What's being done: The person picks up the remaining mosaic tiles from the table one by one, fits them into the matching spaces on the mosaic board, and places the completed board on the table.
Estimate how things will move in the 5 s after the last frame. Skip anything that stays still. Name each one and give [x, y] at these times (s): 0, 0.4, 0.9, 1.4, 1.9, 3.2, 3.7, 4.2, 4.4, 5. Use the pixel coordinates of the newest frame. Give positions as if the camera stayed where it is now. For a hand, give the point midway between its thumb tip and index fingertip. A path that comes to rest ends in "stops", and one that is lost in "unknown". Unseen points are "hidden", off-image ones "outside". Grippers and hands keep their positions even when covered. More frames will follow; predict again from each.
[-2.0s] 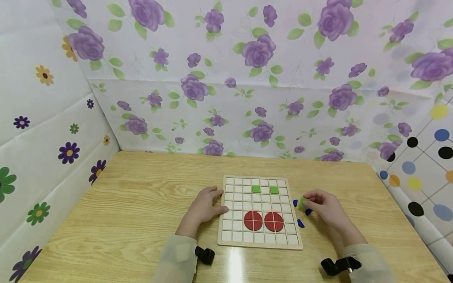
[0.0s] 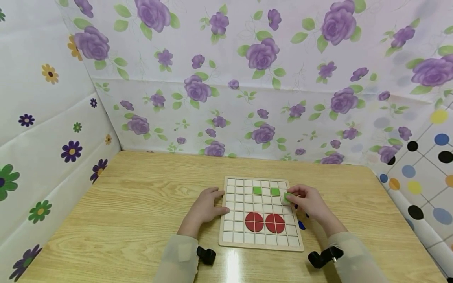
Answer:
green square tile: [287, 197] [285, 196] [281, 195] [279, 193] [277, 192] [274, 191] [274, 191] [274, 192] [274, 192] [271, 189]
right hand: [282, 193] [281, 192] [279, 190] [277, 190] [276, 188] [272, 186] [273, 186] [272, 189] stops

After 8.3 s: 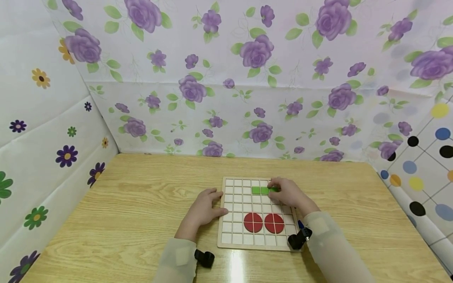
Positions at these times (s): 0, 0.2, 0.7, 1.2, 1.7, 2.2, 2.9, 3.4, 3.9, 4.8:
right hand: [264, 189] [264, 188] [264, 189] [270, 186] [282, 186] [287, 191] [287, 195] [289, 198] [290, 199] [290, 201]

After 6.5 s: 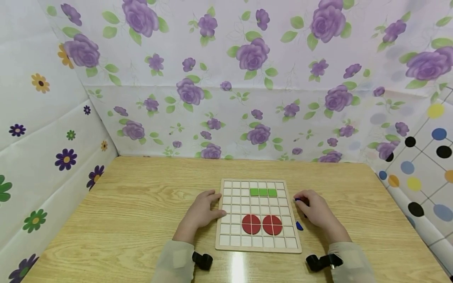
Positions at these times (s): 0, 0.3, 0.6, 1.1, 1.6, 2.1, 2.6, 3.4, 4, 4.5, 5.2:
blue semicircle tile: [298, 200] [298, 199] [298, 199] [297, 199] [296, 198] [293, 197] [287, 197] [281, 197] [279, 198] [276, 199] [269, 199]
right hand: [291, 198] [291, 198] [291, 197] [290, 197] [289, 196] [285, 195] [280, 193] [275, 193] [274, 192] [271, 193] [264, 193]

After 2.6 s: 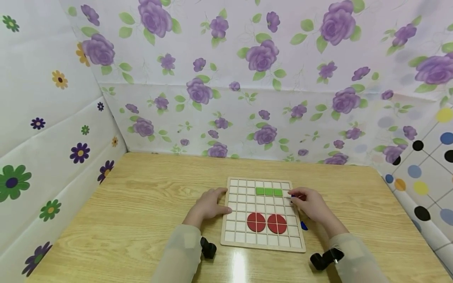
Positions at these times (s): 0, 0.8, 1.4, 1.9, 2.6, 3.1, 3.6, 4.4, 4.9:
blue semicircle tile: [292, 197] [286, 197] [285, 197] [281, 198] [274, 199] [270, 199] [266, 198] [261, 199] [260, 200]
right hand: [286, 193] [280, 193] [279, 192] [276, 193] [269, 192] [265, 193] [263, 193] [258, 193] [257, 195]

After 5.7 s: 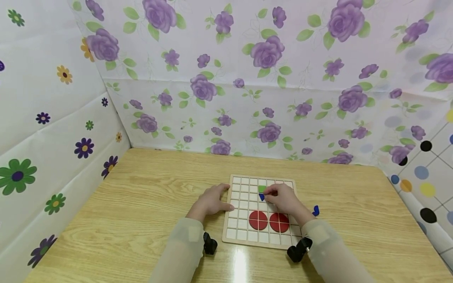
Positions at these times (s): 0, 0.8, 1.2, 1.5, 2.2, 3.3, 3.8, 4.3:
right hand: [260, 194] [260, 195] [261, 192] [261, 193] [262, 192] [273, 194] [279, 193] [285, 192]

